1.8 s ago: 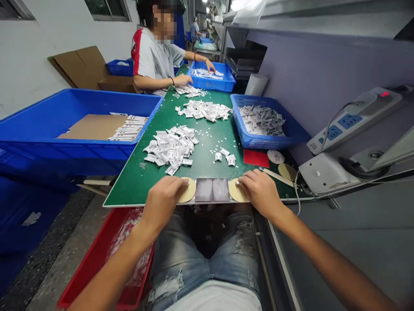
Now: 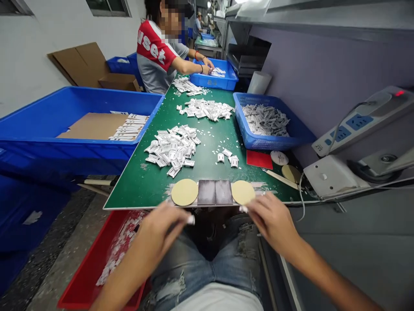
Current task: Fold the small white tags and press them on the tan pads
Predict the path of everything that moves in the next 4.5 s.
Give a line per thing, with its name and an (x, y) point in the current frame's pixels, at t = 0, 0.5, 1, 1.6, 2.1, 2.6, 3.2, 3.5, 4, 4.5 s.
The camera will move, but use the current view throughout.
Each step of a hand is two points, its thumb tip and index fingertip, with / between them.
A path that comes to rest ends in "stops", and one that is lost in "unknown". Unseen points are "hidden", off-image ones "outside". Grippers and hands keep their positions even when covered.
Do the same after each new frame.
small white tag: (190, 219) (172, 195) (162, 182) (182, 175) (178, 169) (203, 140) hidden hidden hidden hidden
small white tag: (244, 208) (259, 196) (253, 184) (249, 180) (250, 172) (227, 153) hidden hidden hidden hidden
small white tag: hidden hidden hidden hidden hidden hidden hidden (195, 133) (186, 188) (185, 181)
small white tag: hidden hidden hidden hidden hidden hidden (210, 135) (254, 161) (245, 187) (241, 181)
left hand: (184, 213)/(188, 213) (174, 196)/(175, 193) (167, 184)/(162, 173) (188, 176)/(186, 176) (188, 174)/(185, 173) (208, 147)/(207, 144) (202, 148)/(197, 143) (196, 141)/(198, 139) (182, 194)/(185, 192) (183, 192)/(181, 194)
right hand: (252, 203)/(247, 203) (264, 193)/(259, 193) (252, 186)/(248, 178) (248, 177)/(245, 177) (248, 177)/(245, 176) (226, 155)/(224, 149) (209, 137)/(210, 138) (253, 164)/(247, 158) (251, 190)/(243, 187) (246, 188)/(243, 189)

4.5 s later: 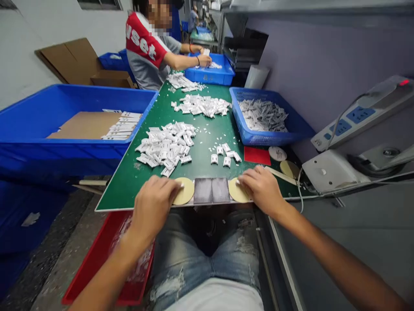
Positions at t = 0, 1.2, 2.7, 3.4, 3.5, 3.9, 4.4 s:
small white tag: (180, 185) (181, 193) (166, 197) (178, 194) (173, 170) (178, 171) (201, 173)
small white tag: (238, 182) (237, 190) (251, 191) (245, 183) (245, 169) (249, 166) (233, 170)
left hand: (178, 196)/(177, 198) (176, 194)/(177, 196) (165, 202)/(165, 186) (181, 189)/(180, 187) (180, 179)/(178, 177) (186, 183)/(183, 181) (206, 173)/(203, 170)
right hand: (242, 189)/(240, 190) (242, 190)/(239, 192) (251, 196)/(247, 185) (243, 180)/(240, 180) (243, 175)/(241, 176) (245, 178)/(243, 180) (235, 167)/(233, 166)

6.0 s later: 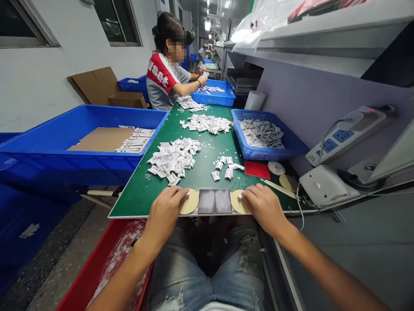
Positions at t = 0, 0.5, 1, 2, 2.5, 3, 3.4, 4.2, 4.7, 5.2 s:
small white tag: (187, 194) (187, 209) (188, 193) (188, 192) (180, 211) (186, 196) (185, 189) (208, 178) hidden hidden
small white tag: (241, 196) (242, 208) (246, 193) (237, 190) (254, 215) (247, 186) (246, 189) (229, 178) hidden hidden
left hand: (185, 200)/(188, 196) (188, 203)/(188, 205) (187, 199)/(187, 196) (184, 207)/(187, 207) (178, 216)/(179, 205) (191, 196)/(191, 194) (191, 190)/(190, 190) (210, 179)/(210, 176) (192, 163)/(196, 166) (194, 160)/(198, 161)
right hand: (244, 200)/(245, 203) (244, 200)/(245, 202) (245, 197)/(243, 193) (244, 201)/(242, 202) (256, 214)/(249, 208) (243, 191)/(239, 191) (245, 188)/(242, 191) (228, 179)/(226, 178) (211, 155)/(210, 148) (198, 149)/(199, 151)

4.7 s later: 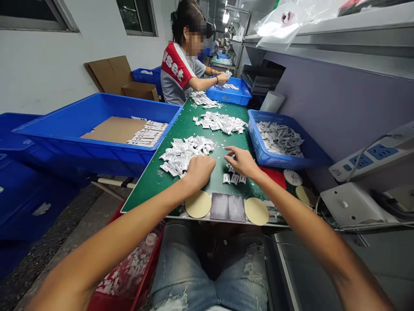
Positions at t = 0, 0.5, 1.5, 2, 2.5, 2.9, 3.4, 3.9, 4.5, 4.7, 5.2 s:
small white tag: hidden hidden (197, 207) (201, 207) (188, 227) (196, 213) (201, 191) (203, 200) (187, 211) (197, 205) (197, 180)
small white tag: hidden (212, 148) (258, 209) (256, 214) (277, 218) (260, 211) (256, 198) (257, 207) (272, 218) (272, 209) (266, 190)
left hand: (206, 164)/(209, 167) (208, 161)/(211, 163) (198, 204)/(200, 203) (200, 206)/(202, 205) (189, 233)/(194, 225) (197, 209)/(201, 207) (198, 202)/(196, 203) (200, 203)/(197, 205) (188, 217)/(190, 201) (202, 208)/(200, 194) (205, 194)/(199, 190)
right hand: (226, 157)/(224, 149) (211, 149)/(212, 151) (261, 209)/(256, 206) (260, 209)/(256, 212) (274, 226)/(266, 214) (261, 212)/(257, 209) (261, 210)/(260, 212) (260, 209)/(258, 212) (276, 225)/(268, 212) (273, 210)/(267, 199) (262, 199)/(258, 197)

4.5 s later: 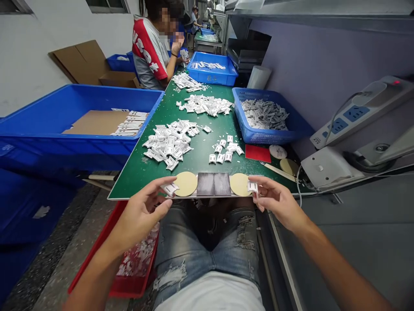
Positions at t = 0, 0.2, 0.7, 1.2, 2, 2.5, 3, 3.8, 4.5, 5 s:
small white tag: (171, 188) (180, 182) (180, 160) (187, 182) hidden hidden hidden hidden hidden hidden
small white tag: (253, 187) (253, 179) (248, 163) (244, 184) hidden hidden hidden hidden hidden hidden
small white tag: hidden hidden hidden hidden hidden (171, 120) (190, 180) (187, 185) (183, 183) (188, 181)
small white tag: hidden hidden hidden hidden (207, 127) (231, 137) (238, 183) (241, 186) (238, 183) (239, 183)
left hand: (171, 193)/(174, 180) (184, 183)/(184, 173) (189, 172)/(184, 170) (190, 175)/(185, 175) (205, 127)/(202, 125) (176, 124)/(176, 117) (188, 183)/(193, 180) (185, 196)/(185, 200) (182, 186)/(187, 182) (187, 184)/(188, 187)
right hand: (256, 192)/(250, 182) (253, 179)/(250, 171) (245, 172)/(242, 171) (245, 173)/(244, 174) (208, 132)/(208, 127) (229, 133)/(226, 128) (241, 181)/(237, 181) (246, 190)/(244, 192) (244, 184)/(240, 182) (244, 183)/(243, 186)

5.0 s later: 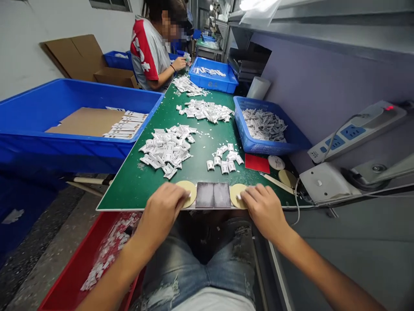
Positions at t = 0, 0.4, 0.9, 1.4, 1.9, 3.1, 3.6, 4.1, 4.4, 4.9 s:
small white tag: (188, 194) (183, 271) (163, 199) (183, 197) (186, 192) hidden hidden hidden hidden hidden
small white tag: (240, 197) (243, 232) (253, 205) (246, 200) (247, 197) hidden hidden hidden hidden hidden
small white tag: hidden hidden hidden hidden hidden hidden (155, 203) (176, 191) (184, 188) (185, 198)
small white tag: hidden hidden hidden hidden hidden hidden (202, 129) (241, 188) (236, 189) (241, 199)
left hand: (186, 198)/(187, 201) (180, 246)/(182, 248) (165, 201)/(162, 189) (186, 196)/(188, 190) (191, 185)/(186, 183) (200, 144)/(201, 142) (151, 200)/(158, 189) (174, 198)/(180, 189) (180, 196)/(184, 196) (186, 194)/(187, 195)
right hand: (245, 198)/(244, 201) (253, 221)/(244, 219) (255, 207)/(249, 198) (247, 199)/(241, 195) (249, 185)/(244, 187) (198, 135)/(197, 127) (200, 132)/(201, 129) (247, 191)/(237, 184) (243, 195)/(237, 195) (244, 196)/(242, 198)

